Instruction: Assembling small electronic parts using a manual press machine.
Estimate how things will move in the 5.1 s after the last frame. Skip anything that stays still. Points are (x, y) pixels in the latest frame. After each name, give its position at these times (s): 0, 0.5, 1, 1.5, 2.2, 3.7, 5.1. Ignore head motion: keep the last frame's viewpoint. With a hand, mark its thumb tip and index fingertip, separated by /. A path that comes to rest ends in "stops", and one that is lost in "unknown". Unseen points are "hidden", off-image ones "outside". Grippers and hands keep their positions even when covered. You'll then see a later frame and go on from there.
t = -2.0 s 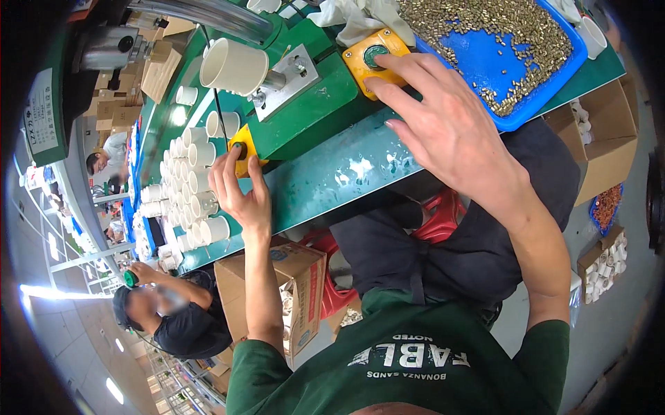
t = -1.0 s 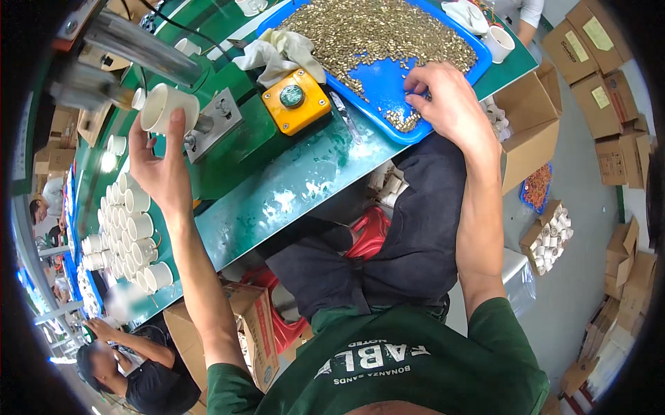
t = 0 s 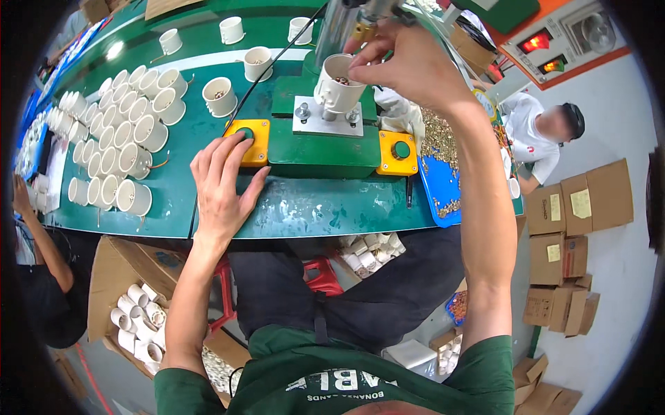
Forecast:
white plastic lamp socket: (340, 84) (340, 84) (340, 84) (340, 84) (322, 62) hidden hidden
white plastic lamp socket: (170, 41) (170, 41) (170, 41) (170, 41) (170, 41) (133, 55) (327, 58)
left hand: (259, 171)/(247, 139) (262, 171)/(252, 142) (242, 166)/(234, 147) (300, 110)/(281, 72) (347, 87)/(311, 50) (133, 58)/(125, 50) (276, 40)/(289, 35)
right hand: (353, 76)/(356, 61) (355, 78)/(359, 61) (392, 163)/(397, 154) (382, 173)/(391, 161) (399, 174)/(404, 162) (390, 181)/(399, 163) (380, 187)/(391, 168)

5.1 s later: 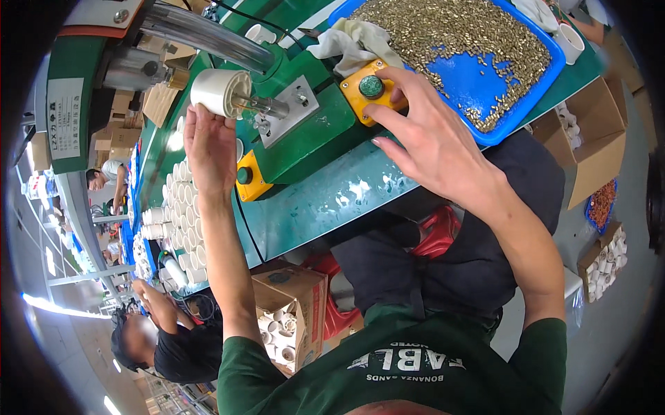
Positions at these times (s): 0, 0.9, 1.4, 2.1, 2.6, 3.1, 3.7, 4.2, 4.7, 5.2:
white plastic lamp socket: (220, 92) (245, 99) stops
left hand: (195, 109)/(205, 91) (258, 167)/(237, 157) (247, 186)/(239, 172) (254, 187)/(239, 173) (264, 185)/(251, 170) (276, 182)/(255, 168) (278, 181)/(257, 168) (281, 182)/(258, 169) (274, 185)/(255, 171) (256, 188)/(244, 176)
right hand: (387, 138)/(379, 113) (392, 140)/(379, 112) (382, 130)/(367, 112) (480, 72)/(483, 67) (377, 30)/(381, 23) (252, 69)/(257, 55) (251, 74)/(253, 57) (251, 82)/(256, 62) (257, 56)/(264, 41) (382, 118)/(365, 94)

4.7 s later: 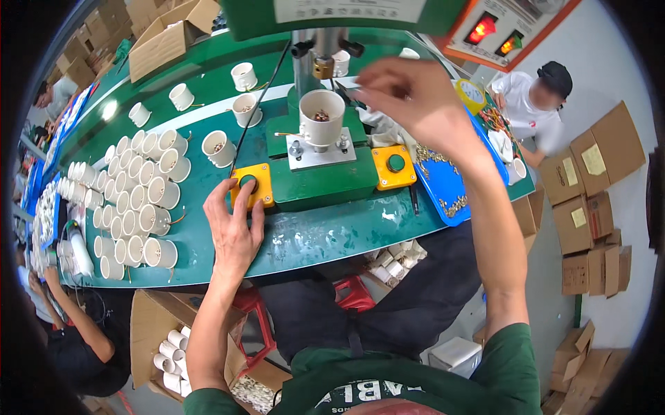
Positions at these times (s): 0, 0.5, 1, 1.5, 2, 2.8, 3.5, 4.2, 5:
white plastic lamp socket: (321, 117) (321, 117) (321, 117) (310, 96) (98, 250) (100, 114) hidden hidden hidden
white plastic lamp socket: (139, 114) (139, 114) (139, 114) (139, 114) (139, 114) (139, 114) (161, 105) (221, 110) (218, 115)
white plastic lamp socket: (182, 96) (182, 96) (182, 96) (182, 96) (182, 96) (182, 96) (182, 96) (182, 96) (193, 66)
left hand: (256, 203)/(250, 182) (236, 199)/(232, 181) (265, 149)/(247, 118) (306, 102)/(288, 96) (110, 234)/(94, 238) (108, 110)/(98, 109) (172, 95)/(156, 90) (236, 120)/(213, 97) (197, 59)/(193, 68)
right hand: (363, 96)/(364, 86) (386, 186)/(387, 164) (380, 192)/(383, 172) (387, 194)/(388, 182) (405, 194)/(405, 177) (422, 198)/(420, 178) (417, 201)/(414, 180) (404, 203)/(402, 176) (401, 211)/(400, 177)

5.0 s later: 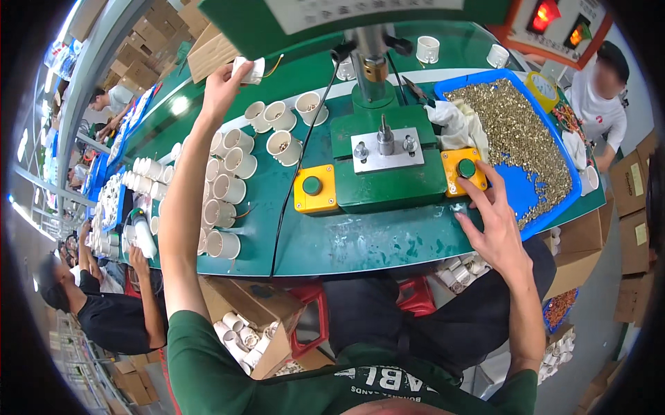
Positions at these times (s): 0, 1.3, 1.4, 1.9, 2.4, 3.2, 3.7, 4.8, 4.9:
white plastic lamp socket: (247, 71) (355, 100) (356, 97) (354, 92) (352, 95) (381, 120) stops
left hand: (249, 64)/(248, 72) (331, 75)/(345, 73) (332, 74)/(344, 66) (326, 71)/(337, 65) (316, 66)/(330, 63) (312, 190)/(309, 179) (306, 191)/(296, 182) (322, 197)/(312, 183) (325, 196)/(312, 183)
right hand: (465, 217)/(465, 181) (459, 226)/(463, 193) (459, 224)/(463, 193) (459, 223)/(462, 193) (461, 222)/(465, 196) (457, 214)/(454, 187) (465, 196)/(467, 173) (488, 132)/(489, 126) (452, 116)/(454, 106)

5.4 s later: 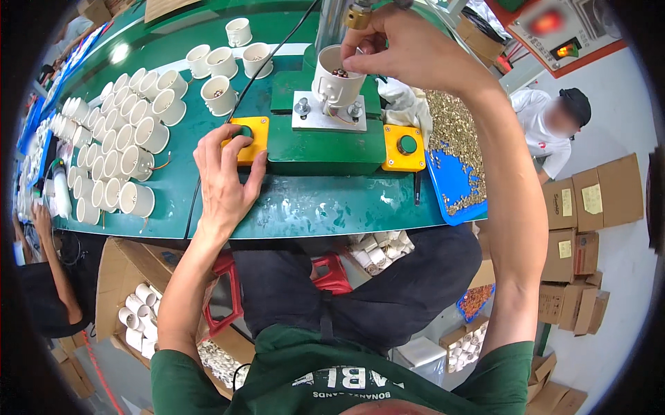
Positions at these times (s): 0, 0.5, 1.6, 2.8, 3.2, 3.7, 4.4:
white plastic lamp socket: (339, 77) (339, 77) (338, 81) (97, 220) hidden hidden hidden
white plastic lamp socket: (238, 32) (238, 32) (238, 32) (238, 32) (238, 32) (190, 37) (310, 63)
left hand: (258, 155)/(246, 137) (259, 158)/(247, 142) (347, 94)/(315, 67) (105, 218)/(95, 222) (87, 155)/(80, 147) (195, 38)/(176, 33) (241, 44)/(265, 43)
right hand: (348, 67)/(353, 61) (386, 74)/(390, 68) (405, 167)/(410, 151) (410, 168)/(411, 156) (409, 170)/(411, 158) (397, 180)/(402, 169) (397, 189)/(402, 176)

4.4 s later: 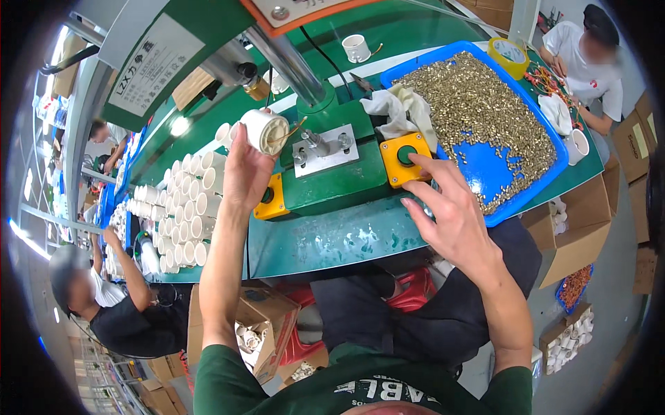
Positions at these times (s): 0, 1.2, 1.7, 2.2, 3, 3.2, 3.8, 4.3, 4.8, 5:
white plastic lamp socket: (264, 132) (282, 112) (301, 126) stops
left hand: (235, 125)/(259, 111) (241, 114)/(263, 80) (289, 173)/(276, 150) (257, 199)/(249, 190) (263, 202)/(249, 195) (262, 202)/(249, 196) (266, 202)/(256, 197) (277, 206)/(264, 201) (287, 207)/(273, 204) (286, 205)/(273, 201)
right hand: (414, 202)/(414, 187) (409, 209)/(411, 193) (414, 209)/(416, 193) (392, 201)/(384, 171) (457, 166)/(453, 159) (459, 164)/(453, 161) (469, 164)/(467, 160) (384, 111)/(384, 104) (305, 111)/(307, 105) (306, 110)/(311, 106)

